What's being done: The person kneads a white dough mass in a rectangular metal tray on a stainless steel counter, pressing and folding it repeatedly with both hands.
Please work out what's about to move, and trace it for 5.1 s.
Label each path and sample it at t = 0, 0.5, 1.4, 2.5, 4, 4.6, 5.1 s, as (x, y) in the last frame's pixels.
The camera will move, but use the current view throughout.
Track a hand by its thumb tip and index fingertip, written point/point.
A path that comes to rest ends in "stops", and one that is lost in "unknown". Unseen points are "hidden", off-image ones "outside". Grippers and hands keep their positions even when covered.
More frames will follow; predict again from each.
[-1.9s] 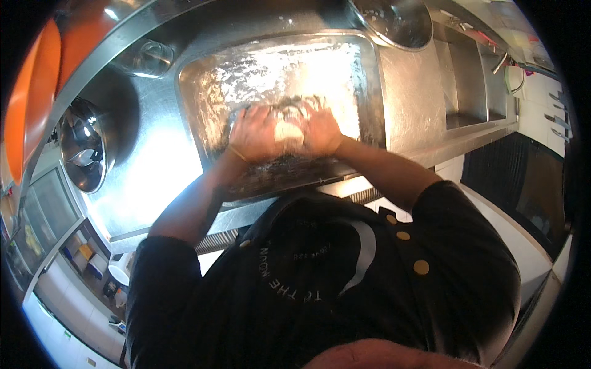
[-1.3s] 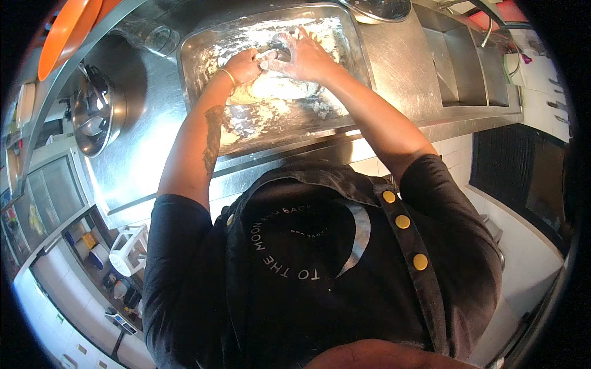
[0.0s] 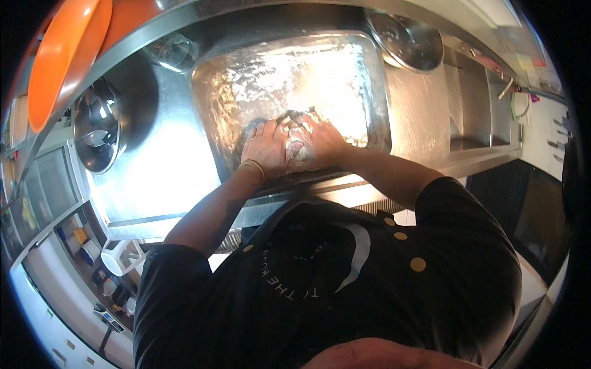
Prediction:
white dough mass: (295, 146) (292, 134) (298, 154) (306, 122) stops
rectangular metal tray: (291, 109) (291, 109) (291, 109) (297, 124) (287, 112) (293, 113) (303, 124)
left hand: (293, 144)/(279, 129) (276, 111)/(274, 86) (291, 164)/(279, 130) (222, 106)/(217, 99) (204, 108)/(200, 107) (212, 105)/(200, 98) (217, 110)/(203, 97)
right hand: (296, 154)/(294, 127) (278, 123)/(286, 91) (307, 154)/(301, 125) (267, 154)/(261, 144) (251, 171)/(245, 164) (255, 117)/(261, 94) (355, 83)/(366, 83)

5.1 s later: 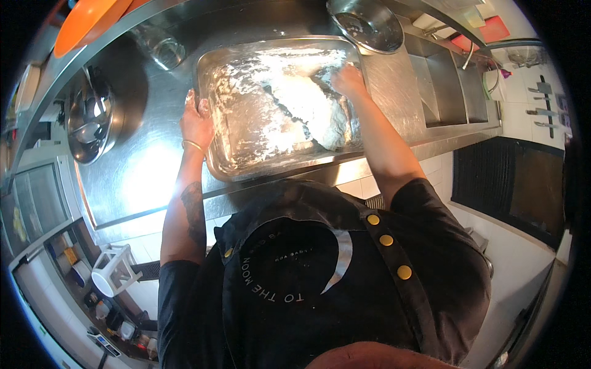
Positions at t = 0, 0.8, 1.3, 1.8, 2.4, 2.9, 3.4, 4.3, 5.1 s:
white dough mass: (312, 108) (312, 108) (295, 97) (298, 100) (297, 113) (298, 108) (293, 104) (297, 101) (304, 118)
rectangular metal tray: (282, 105) (278, 97) (273, 97) (282, 91) (282, 91) (282, 91) (282, 98) (284, 101) (272, 105)
left hand: (204, 100)/(191, 91) (207, 113)/(187, 96) (208, 106)/(189, 86) (255, 71)/(234, 60) (252, 82)/(238, 64) (301, 114)/(294, 80) (286, 90)/(276, 86) (297, 110)/(298, 93) (300, 106)/(289, 99)
right hand: (328, 73)/(338, 73) (265, 62)/(266, 63) (300, 77)/(305, 69) (313, 77)/(335, 66) (260, 96)/(257, 75) (315, 132)/(311, 100) (307, 109)/(308, 81) (315, 114)/(322, 65) (308, 108)/(311, 98)

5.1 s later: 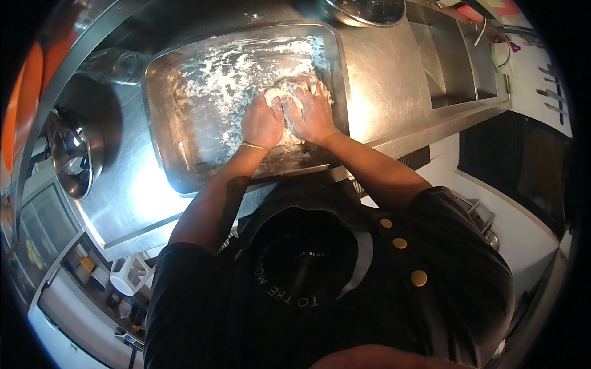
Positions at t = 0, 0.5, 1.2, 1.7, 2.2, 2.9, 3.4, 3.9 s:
white dough mass: (287, 109) (299, 99) (291, 108) (291, 106) (283, 94) (277, 97) (273, 100) (266, 115)
left hand: (278, 101)/(266, 92) (293, 103)/(271, 93) (294, 131)/(276, 74) (288, 127)/(285, 87) (281, 86)/(264, 82) (264, 97)/(249, 85) (271, 134)/(246, 100) (243, 161)/(258, 115)
right hand: (286, 104)/(290, 89) (278, 61)/(286, 58) (289, 102)/(297, 61) (291, 123)/(286, 95) (284, 113)/(294, 87) (278, 123)/(281, 113) (270, 103)/(267, 84) (292, 126)/(279, 84)

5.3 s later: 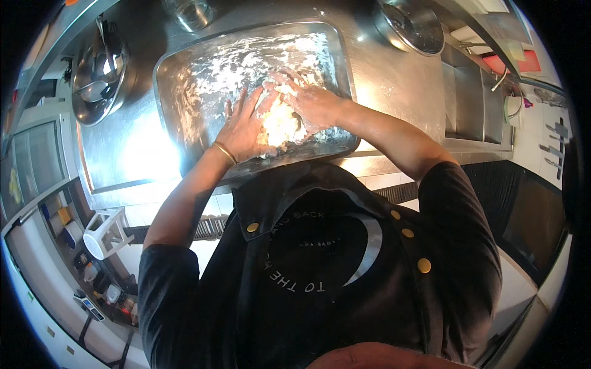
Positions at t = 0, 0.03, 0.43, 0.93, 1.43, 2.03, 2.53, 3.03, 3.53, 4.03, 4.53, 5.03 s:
white dough mass: (281, 118) (280, 120) (276, 109) (270, 93) (267, 97) (268, 90) (260, 79) (269, 93) (273, 101) (258, 101) (262, 112) (262, 112)
left hand: (275, 150)/(273, 93) (277, 149)/(271, 94) (270, 125)/(257, 93) (268, 98)/(249, 84) (271, 127)/(249, 68) (270, 82)/(252, 72) (253, 55)/(242, 67) (249, 70)/(239, 65) (280, 110)/(251, 79) (255, 84)/(241, 70) (254, 68)/(257, 70) (250, 70)/(258, 62)
right hand: (303, 136)/(277, 89) (300, 135)/(276, 91) (282, 124)/(282, 94) (281, 95)/(286, 84) (282, 94)/(275, 57) (283, 107)/(277, 72) (269, 97)/(270, 73) (289, 120)/(280, 99) (291, 108)/(276, 92) (281, 109)/(258, 72) (267, 110)/(253, 80) (288, 30)/(232, 47)

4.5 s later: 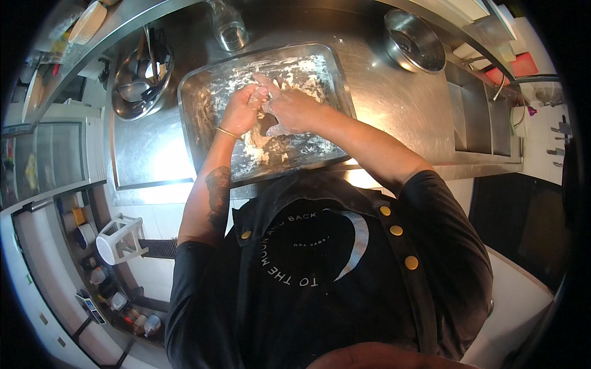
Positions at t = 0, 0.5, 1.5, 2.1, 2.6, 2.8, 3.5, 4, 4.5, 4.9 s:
white dough mass: (268, 125) (268, 125) (268, 125) (268, 125) (268, 125) (268, 118) (272, 109) (261, 114) (273, 119) (273, 111)
left hand: (263, 89)/(266, 92) (260, 91)/(267, 85) (250, 97)/(253, 95) (261, 98)/(257, 100) (251, 94)/(252, 96) (246, 111)/(247, 109) (276, 109)/(248, 92) (259, 92)/(253, 96) (268, 105)/(261, 100) (283, 130)/(254, 97)
right hand: (274, 126)/(263, 100) (287, 54)/(244, 70) (289, 40)/(245, 54) (253, 81)/(242, 72) (269, 111)/(259, 76) (298, 124)/(277, 82) (279, 102)/(282, 73) (259, 116)/(261, 101) (266, 91)/(277, 91) (270, 83)/(285, 64)

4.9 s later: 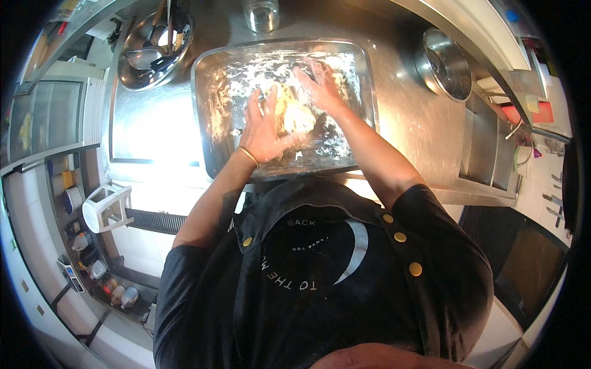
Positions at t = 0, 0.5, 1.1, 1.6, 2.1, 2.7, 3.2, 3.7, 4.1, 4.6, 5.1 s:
white dough mass: (292, 111) (291, 107) (287, 96) (285, 107) (286, 145) (284, 141) (284, 129) (285, 132) (288, 117) (288, 102) (281, 128)
left hand: (296, 131)/(272, 90) (297, 121)/(280, 89) (282, 71)/(267, 76) (278, 92)/(259, 77) (278, 164)/(279, 140) (282, 143)/(281, 118) (265, 131)/(267, 84) (282, 153)/(276, 107) (289, 107)/(276, 98) (268, 76)/(269, 73) (268, 98)/(274, 105)
right hand: (290, 77)/(307, 58) (294, 135)/(290, 85) (281, 100)/(298, 81) (281, 113)/(299, 81) (294, 163)/(293, 122) (286, 154)/(290, 111) (302, 133)/(305, 90) (293, 138)/(283, 110) (284, 131)/(296, 98) (283, 95)/(295, 66) (306, 144)/(296, 104)

